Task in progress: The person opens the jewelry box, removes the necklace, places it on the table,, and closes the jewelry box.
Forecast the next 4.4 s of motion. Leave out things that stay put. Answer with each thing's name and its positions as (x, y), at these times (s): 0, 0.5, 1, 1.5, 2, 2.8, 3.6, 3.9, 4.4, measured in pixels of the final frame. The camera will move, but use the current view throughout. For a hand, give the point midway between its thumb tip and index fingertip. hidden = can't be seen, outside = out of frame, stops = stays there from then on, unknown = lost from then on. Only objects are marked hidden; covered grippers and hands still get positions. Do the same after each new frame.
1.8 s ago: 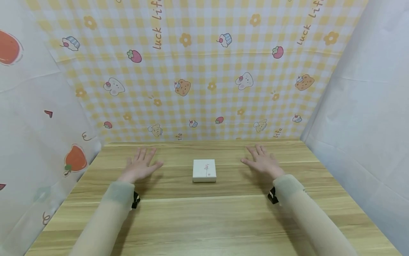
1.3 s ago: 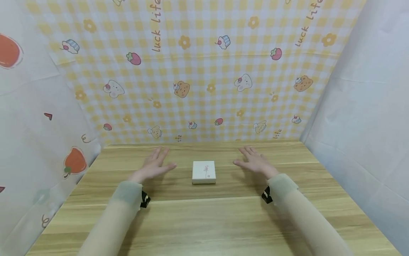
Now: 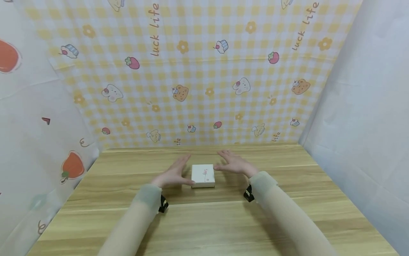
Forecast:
left hand: (190, 169) (193, 172) (192, 173) (191, 174) (193, 175) stops
right hand: (214, 160) (210, 167) (207, 172) (206, 173) stops

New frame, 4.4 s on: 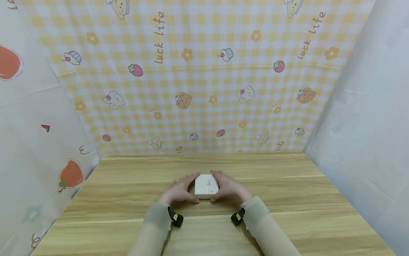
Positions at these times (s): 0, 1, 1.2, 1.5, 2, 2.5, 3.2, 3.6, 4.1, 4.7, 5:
white jewelry box lid: (206, 185) (209, 179) stops

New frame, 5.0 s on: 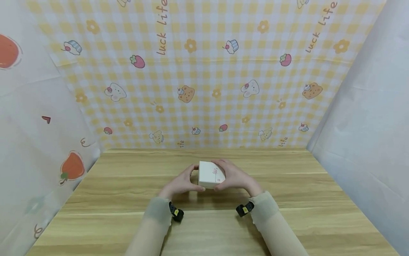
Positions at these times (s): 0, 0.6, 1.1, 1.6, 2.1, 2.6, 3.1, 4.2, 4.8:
white jewelry box lid: (212, 173) (211, 172) (211, 171) (211, 171) (211, 170) (212, 169) (214, 168) (219, 165) (224, 167)
white jewelry box base: (210, 186) (209, 185) (209, 185) (209, 185) (209, 186) (209, 185) hidden (205, 175) (205, 174)
right hand: (210, 176) (209, 175) (210, 174) (210, 173) (210, 172) (211, 172) (212, 170) (218, 167) (222, 168)

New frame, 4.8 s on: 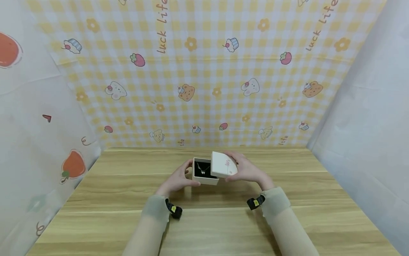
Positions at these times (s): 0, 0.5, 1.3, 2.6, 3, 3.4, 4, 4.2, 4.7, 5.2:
white jewelry box lid: (224, 165) (230, 165) (238, 170) (239, 181) stops
right hand: (222, 166) (228, 167) (238, 172) (240, 182) (240, 183) (240, 183) (240, 183) (241, 180) (225, 168) (210, 167)

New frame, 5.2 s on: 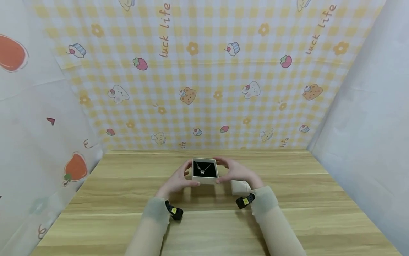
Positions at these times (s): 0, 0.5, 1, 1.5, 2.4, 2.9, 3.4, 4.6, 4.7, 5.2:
white jewelry box base: (205, 171) (205, 172) (206, 171) (205, 171) (205, 173) (205, 175) (205, 177) (203, 180) stops
silver necklace on black pad: (204, 169) (204, 170) (204, 170) (204, 169) (204, 171) (204, 173) (203, 175) (203, 180) stops
left hand: (196, 172) (197, 173) (197, 173) (194, 169) (194, 172) (194, 173) (193, 176) (193, 180) stops
right hand: (211, 169) (211, 171) (212, 170) (212, 169) (211, 172) (211, 174) (210, 176) (209, 180) stops

